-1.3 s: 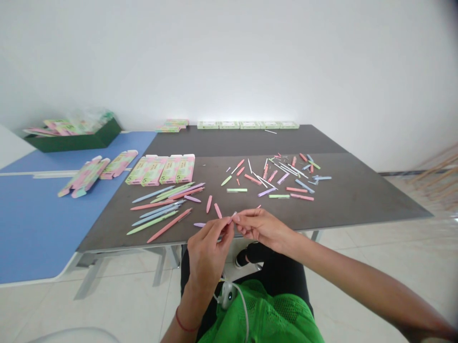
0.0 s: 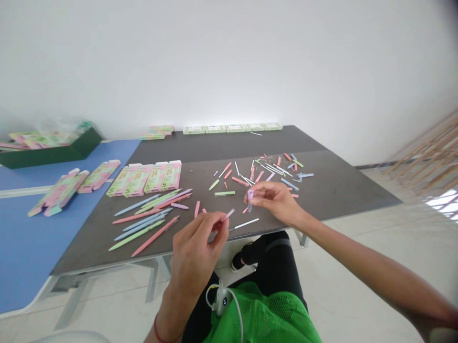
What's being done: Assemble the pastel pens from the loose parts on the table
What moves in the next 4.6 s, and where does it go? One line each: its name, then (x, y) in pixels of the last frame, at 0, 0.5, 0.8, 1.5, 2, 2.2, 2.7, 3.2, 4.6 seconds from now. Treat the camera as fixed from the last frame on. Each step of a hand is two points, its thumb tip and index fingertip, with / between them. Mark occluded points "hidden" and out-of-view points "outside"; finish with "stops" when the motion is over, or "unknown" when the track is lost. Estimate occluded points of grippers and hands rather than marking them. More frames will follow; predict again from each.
purple pen barrel with clip: (250, 198) (251, 215) (247, 216) (246, 214) (245, 215) (245, 215) (245, 214) (262, 206) (271, 208)
purple tapered pen grip: (189, 232) (189, 232) (189, 232) (189, 232) (189, 232) (189, 232) (189, 232) (202, 231) (214, 232)
white ink refill: (245, 224) (245, 224) (245, 224) (245, 224) (245, 224) (245, 224) (245, 224) (245, 224) (235, 226)
small lilac pen plunger: (230, 213) (245, 223) hidden hidden hidden hidden hidden hidden hidden
left hand: (225, 222)/(229, 222) (241, 233)/(245, 233) (242, 227)/(244, 231) (250, 219)/(250, 209) (234, 228)/(233, 215) (234, 229)/(236, 219) (189, 234)/(194, 225) (199, 232)/(203, 231) (210, 236)/(213, 232)
right hand: (250, 200)/(248, 196) (251, 216)/(244, 214) (250, 216)/(240, 217) (249, 216)/(240, 214) (248, 217)/(240, 217) (247, 217)/(239, 216) (250, 215)/(242, 215) (265, 208)/(257, 207) (235, 227)/(231, 229)

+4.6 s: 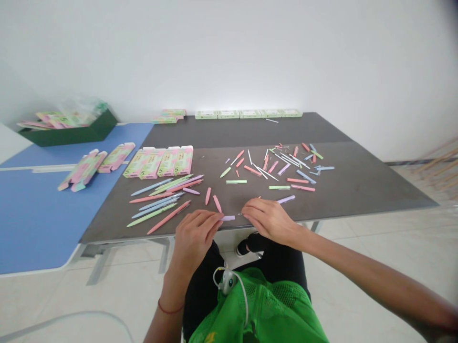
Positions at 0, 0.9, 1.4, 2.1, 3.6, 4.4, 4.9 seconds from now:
purple tapered pen grip: (226, 218) hidden hidden (215, 218) stops
white ink refill: (247, 214) (252, 212) (250, 201) (249, 190) stops
left hand: (221, 222)/(223, 218) (234, 216)/(235, 216) (238, 214)/(238, 211) (264, 214)/(266, 207) (259, 209)/(258, 211) (253, 225)/(251, 234) (244, 216)/(243, 216)
right hand: (246, 216)/(241, 217) (247, 210)/(242, 215) (242, 196)/(237, 202) (281, 199)/(282, 202) (270, 200)/(267, 201) (268, 201)/(283, 217) (249, 196)/(245, 196)

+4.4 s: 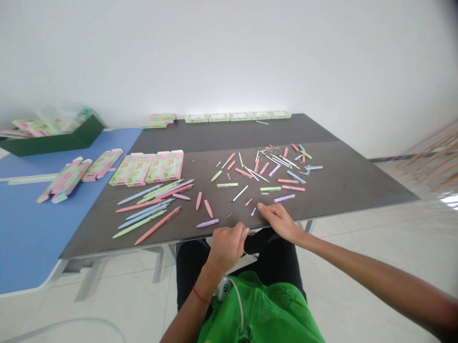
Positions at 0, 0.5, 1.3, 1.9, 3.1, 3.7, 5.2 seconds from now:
purple tapered pen grip: (208, 223) (208, 223) (208, 223) (208, 223) (208, 223) (209, 222) (224, 222)
white ink refill: (240, 193) (239, 193) (243, 202) (246, 203) (240, 202) (250, 216) (237, 217)
tiny metal spring: (229, 216) (230, 212) (234, 203) (236, 204) hidden (232, 218) hidden
left hand: (245, 228)/(243, 237) (236, 219)/(234, 220) (229, 208)/(232, 206) (233, 210)/(238, 207) (229, 211)/(231, 211) (211, 224)/(213, 216) (221, 226)/(221, 225)
right hand: (258, 203)/(274, 219) (240, 199)/(237, 199) (246, 202)/(237, 204) (248, 204)/(239, 206) (256, 195)/(252, 188) (246, 218)/(247, 224) (230, 212)/(225, 209)

